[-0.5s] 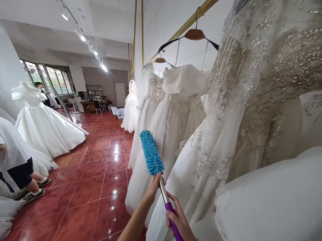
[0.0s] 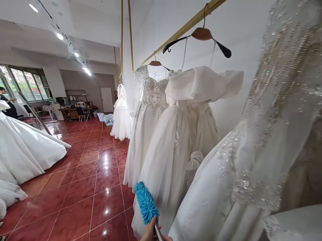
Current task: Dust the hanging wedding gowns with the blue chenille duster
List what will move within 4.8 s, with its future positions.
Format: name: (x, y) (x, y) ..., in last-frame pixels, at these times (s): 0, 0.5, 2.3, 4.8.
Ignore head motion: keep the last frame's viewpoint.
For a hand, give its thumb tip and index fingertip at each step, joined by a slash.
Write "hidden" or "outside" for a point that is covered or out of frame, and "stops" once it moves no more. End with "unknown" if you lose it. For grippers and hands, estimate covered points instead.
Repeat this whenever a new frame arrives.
blue chenille duster with purple handle: (153, 220) (133, 185) (124, 126) (136, 141)
left hand: (156, 213)/(157, 222) (137, 178)/(136, 182) (123, 127)/(124, 130) (137, 142)/(137, 144)

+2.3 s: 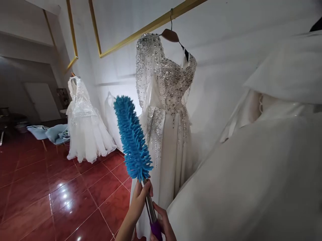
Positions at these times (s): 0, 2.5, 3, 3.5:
blue chenille duster with purple handle: (141, 171) (161, 184) (151, 180) (144, 198)
left hand: (150, 180)/(151, 186) (165, 187)/(163, 189) (154, 180)/(153, 183) (148, 199)/(146, 204)
right hand: (151, 232)/(152, 205) (144, 200)/(151, 195) (134, 199)/(145, 192) (125, 217)/(135, 210)

